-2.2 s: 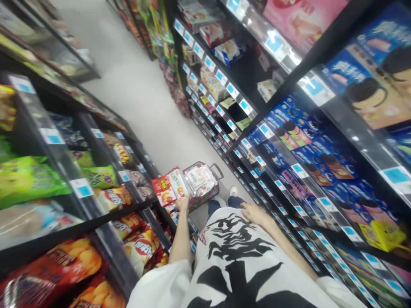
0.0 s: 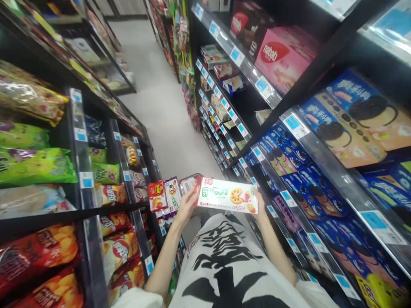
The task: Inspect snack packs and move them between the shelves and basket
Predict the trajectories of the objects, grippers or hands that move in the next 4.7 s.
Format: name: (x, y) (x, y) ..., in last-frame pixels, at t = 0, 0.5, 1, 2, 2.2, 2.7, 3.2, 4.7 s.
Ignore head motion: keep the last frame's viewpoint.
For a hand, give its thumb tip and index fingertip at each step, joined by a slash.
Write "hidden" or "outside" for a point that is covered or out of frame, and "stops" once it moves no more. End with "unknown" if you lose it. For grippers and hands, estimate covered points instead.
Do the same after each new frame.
white fruit biscuit box with red ends: (227, 196) (226, 195) (227, 195) (228, 192) (225, 193) (228, 205) (232, 202) (249, 185)
left hand: (198, 194)/(201, 186) (197, 195)/(199, 187) (199, 194)/(200, 187) (202, 197)/(200, 187) (202, 201)/(198, 189) (201, 216)/(193, 212) (205, 212)/(203, 203) (226, 175)/(224, 176)
right hand: (253, 190)/(245, 189) (251, 188)/(243, 183) (252, 187)/(245, 184) (248, 190)/(245, 185) (242, 199)/(244, 185) (246, 202)/(248, 195) (250, 212)/(248, 194) (261, 191)/(259, 180)

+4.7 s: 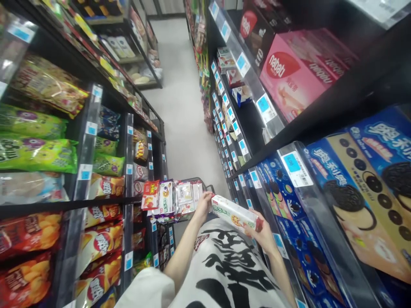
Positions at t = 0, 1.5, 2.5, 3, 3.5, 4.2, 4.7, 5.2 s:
white fruit biscuit box with red ends: (235, 215) (192, 108) (203, 65) (189, 75) (184, 86) (178, 75) (180, 76) (181, 79)
left hand: (214, 196)/(212, 195) (179, 102)/(184, 107) (186, 68)/(201, 71) (170, 65)/(189, 77) (187, 68)/(195, 77) (184, 50)/(190, 57) (172, 55)/(194, 60) (170, 52)/(193, 63)
right hand: (245, 229)/(249, 212) (208, 99)/(214, 103) (218, 56)/(228, 66) (181, 70)/(190, 80) (183, 92)/(193, 102) (168, 85)/(180, 93) (181, 96)/(173, 89) (181, 97)/(183, 97)

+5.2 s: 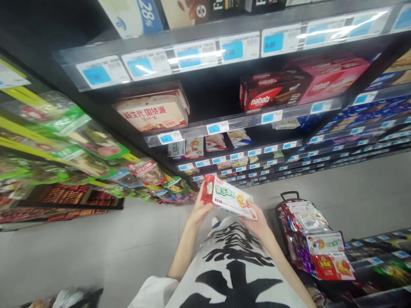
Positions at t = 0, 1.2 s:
white fruit biscuit box with red ends: (229, 198) (216, 191)
left hand: (212, 203)/(208, 180) (192, 186)/(195, 183)
right hand: (247, 202)/(239, 201) (249, 188)/(239, 188)

